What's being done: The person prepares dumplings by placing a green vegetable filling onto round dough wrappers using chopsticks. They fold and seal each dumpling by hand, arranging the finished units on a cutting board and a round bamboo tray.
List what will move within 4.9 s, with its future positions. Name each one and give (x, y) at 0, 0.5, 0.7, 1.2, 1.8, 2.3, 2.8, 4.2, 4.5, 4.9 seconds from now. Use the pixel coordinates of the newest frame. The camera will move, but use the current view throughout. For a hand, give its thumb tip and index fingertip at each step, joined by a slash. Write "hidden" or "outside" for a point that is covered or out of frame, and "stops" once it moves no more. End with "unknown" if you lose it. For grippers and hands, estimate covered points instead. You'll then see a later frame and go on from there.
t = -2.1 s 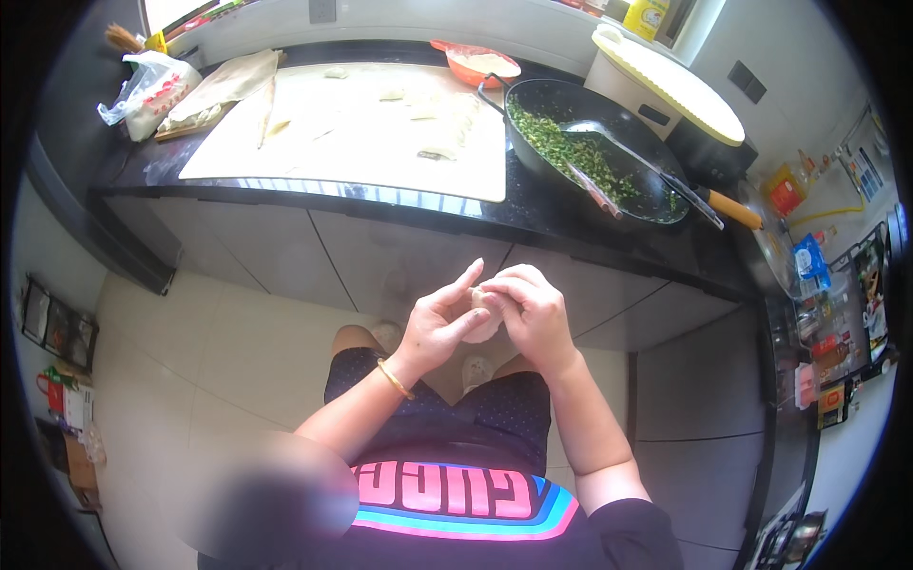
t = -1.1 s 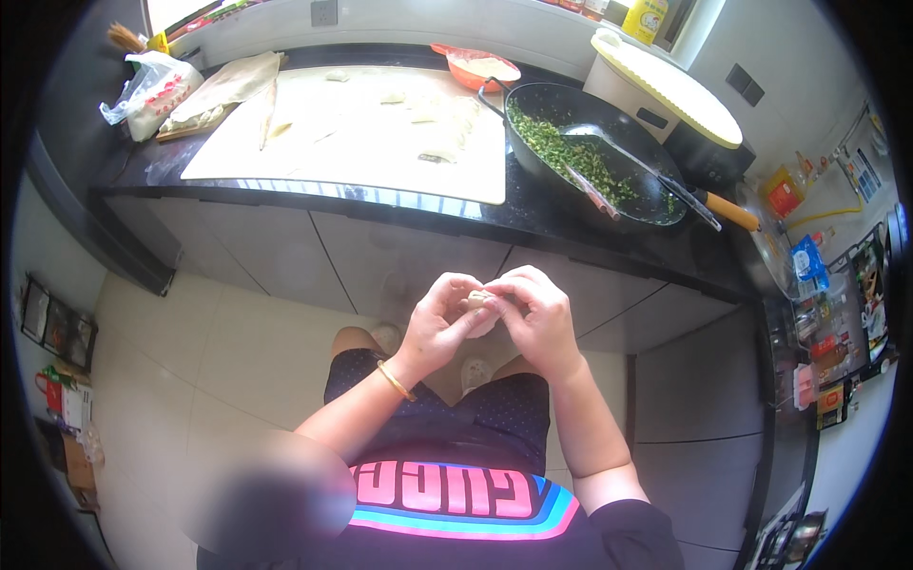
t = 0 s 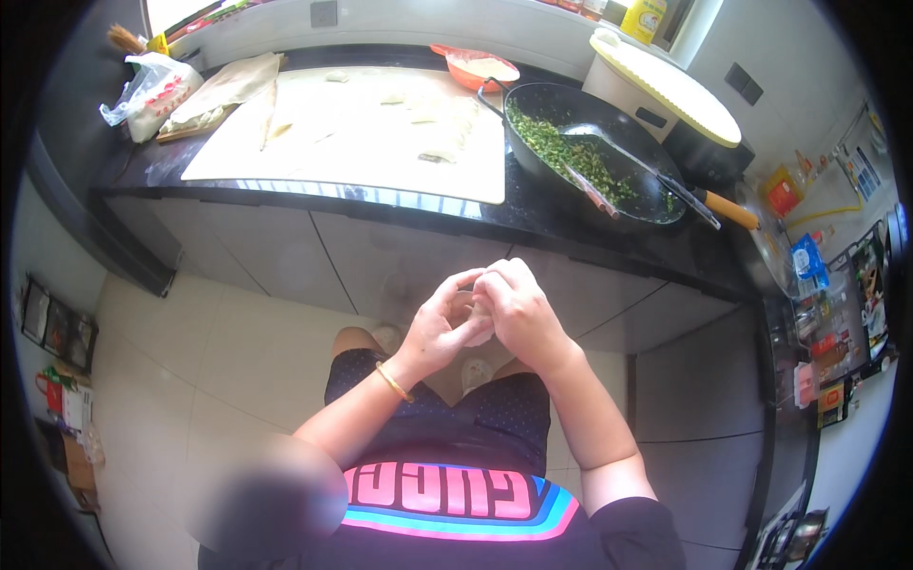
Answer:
right hand: (481, 299)/(484, 294) (501, 292)/(498, 287) (493, 299)/(496, 294) (496, 297)/(492, 292) (498, 292)/(494, 285) (483, 299)/(484, 294) (483, 299)/(484, 295) (483, 303)/(488, 300) stops

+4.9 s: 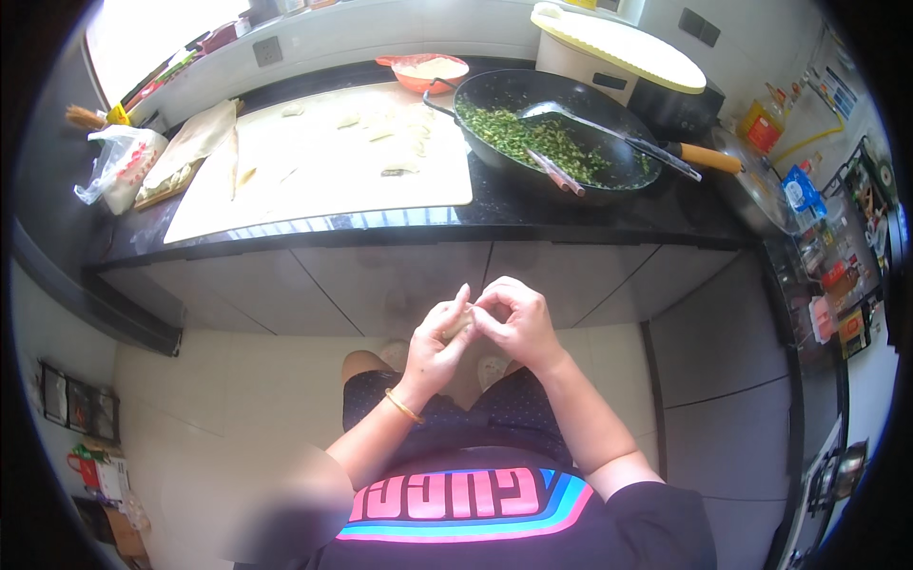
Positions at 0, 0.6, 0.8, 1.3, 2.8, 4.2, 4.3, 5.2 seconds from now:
crescent dumpling: (461, 323) (462, 325) (460, 322) (454, 320) (349, 116) (337, 118) stops
round dough wrapper / dumpling: hidden hidden hidden hidden hidden (316, 149) (317, 149) (332, 182)
left hand: (474, 330)/(468, 288) (476, 331)/(471, 286) (469, 323)/(469, 286) (406, 293)/(468, 288) (349, 122)/(353, 110) (314, 143)/(309, 132) (313, 144)/(306, 134) (334, 173)/(335, 171)
right hand: (479, 310)/(482, 306) (474, 306)/(476, 301) (480, 306)/(480, 301) (474, 298)/(477, 299) (431, 203)/(447, 175) (417, 215)/(423, 195) (384, 232)/(380, 206) (341, 164)/(342, 164)

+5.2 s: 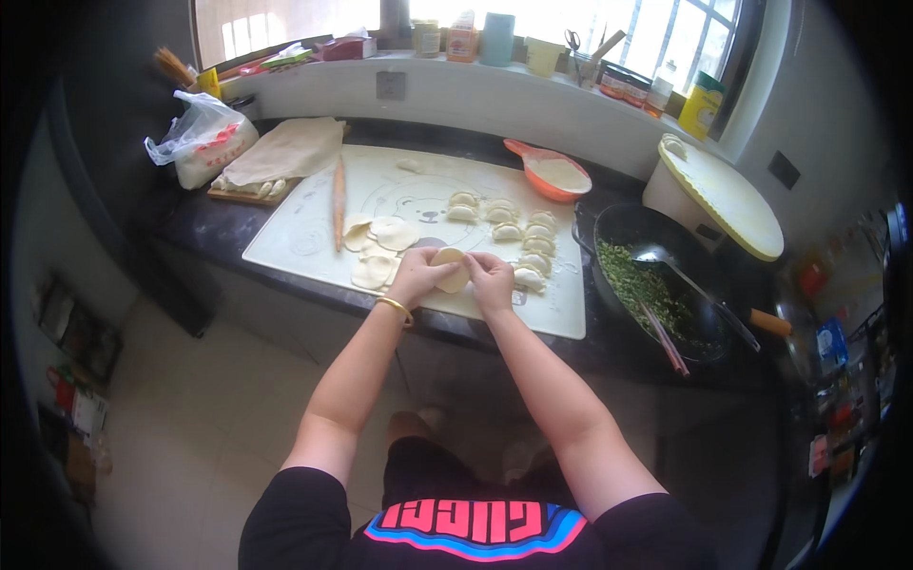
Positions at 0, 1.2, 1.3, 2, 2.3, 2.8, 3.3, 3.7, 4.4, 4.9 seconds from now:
round dough wrapper / dumpling: (451, 269) (543, 311) (544, 311) (566, 296) (581, 275) (628, 247) (629, 247) (629, 251) (637, 258) (640, 262)
pair of brown chopsticks: (663, 338) (724, 295) (722, 296) (683, 293) (684, 290) (723, 270) (724, 280) (719, 270) stops
left hand: (457, 264)/(454, 258) (519, 281)/(554, 286) (521, 281)/(557, 287) (534, 264)/(576, 270) (553, 239)/(594, 251) (606, 208)/(632, 229) (609, 211)/(638, 230) (609, 213)/(638, 235) (619, 215)/(651, 247) (622, 214)/(653, 251)
right hand: (465, 255)/(463, 253) (729, 282)/(723, 284) (726, 283)/(721, 286) (696, 279)/(689, 283) (704, 281)/(695, 285) (742, 267)/(735, 267) (738, 287)/(733, 281) (754, 268)/(745, 272) (754, 261)/(744, 268) (757, 259)/(746, 266)

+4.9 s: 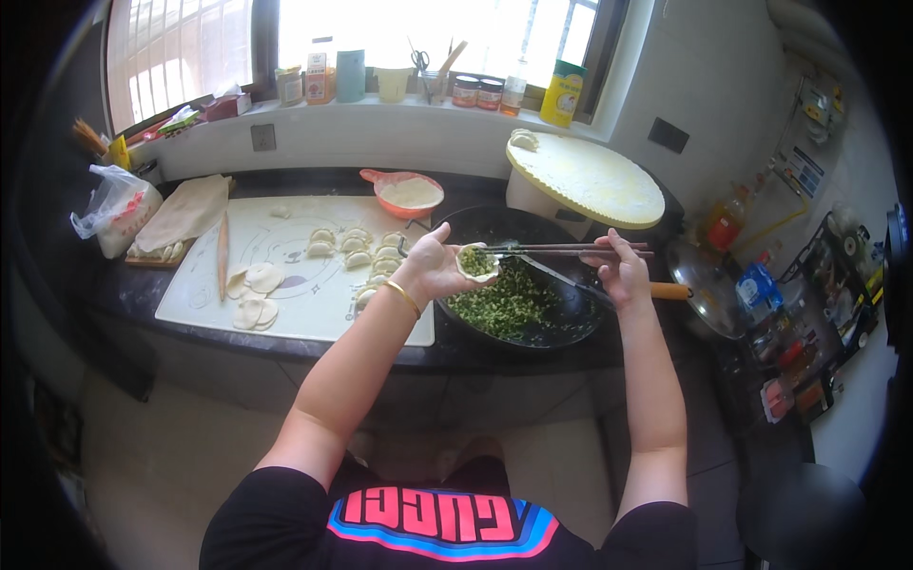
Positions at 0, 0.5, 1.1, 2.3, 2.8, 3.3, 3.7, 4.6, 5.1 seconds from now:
round dough wrapper / dumpling: (476, 262) (475, 263) (472, 259) (435, 292) (404, 392) (399, 446) (411, 457) (414, 455) (420, 441)
pair of brown chopsticks: (565, 249) (558, 254) (549, 263) (512, 338) (508, 332) stops
left hand: (447, 221)/(490, 248) (445, 223)/(486, 244) (442, 222)/(483, 241) (394, 253)/(445, 269) (364, 348)/(420, 364) (364, 407)/(416, 421) (378, 420)/(424, 434) (422, 459)/(428, 429) (419, 447)/(425, 426)
right hand: (614, 230)/(602, 240) (601, 232)/(590, 243) (588, 246)/(578, 256) (505, 353)/(509, 335) (433, 415)/(433, 404) (419, 447)/(411, 443) (429, 465)/(430, 460) (428, 453)/(428, 443) (442, 434)/(435, 427)

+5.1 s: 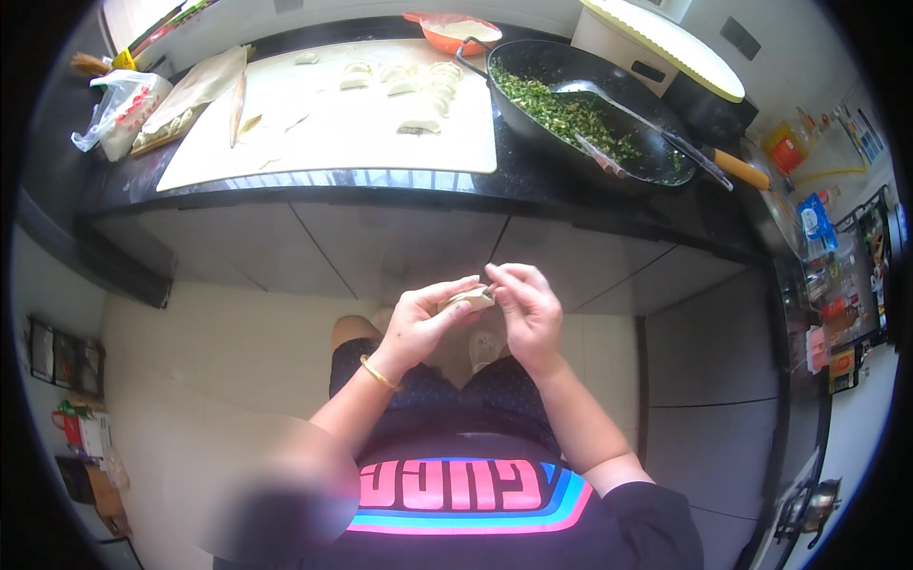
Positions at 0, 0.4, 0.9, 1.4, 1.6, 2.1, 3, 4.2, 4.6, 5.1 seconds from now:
left hand: (470, 306)/(478, 279) (469, 306)/(476, 279) (474, 312)/(484, 288) (481, 324)/(486, 289) (483, 328)/(484, 286) (486, 320)/(478, 267) (484, 314)/(483, 283) (475, 316)/(458, 252) (476, 315)/(463, 256) (471, 310)/(463, 256)
right hand: (503, 288)/(494, 277) (511, 295)/(508, 275) (494, 306)/(496, 299) (496, 306)/(497, 294) (493, 306)/(494, 299) (488, 309)/(487, 293) (487, 291)/(486, 285) (470, 289)/(472, 286) stops

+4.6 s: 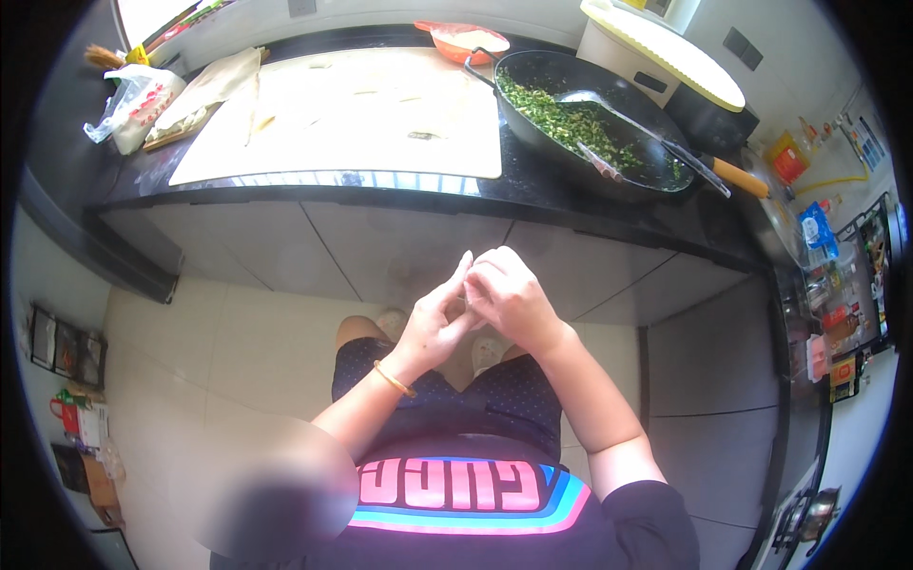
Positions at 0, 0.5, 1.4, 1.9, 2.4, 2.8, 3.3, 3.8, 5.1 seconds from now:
round dough wrapper / dumpling: (464, 304) (465, 301) (464, 304) (460, 299) (460, 303) (460, 303) (467, 311) (463, 304) (360, 112)
left hand: (478, 314)/(467, 257) (473, 309)/(467, 257) (475, 313)/(471, 264) (474, 312)/(470, 267) (476, 314)/(474, 269) (471, 312)/(472, 273) (478, 314)/(479, 275) (474, 309)/(474, 276) (360, 126)/(366, 107)
right hand: (473, 285)/(475, 280) (471, 287)/(474, 279) (474, 295)/(475, 288) (479, 291)/(482, 287) (481, 294)/(483, 293) (476, 297)/(478, 292) (480, 293)/(484, 293) (481, 290)/(481, 287) (412, 165)/(414, 166)

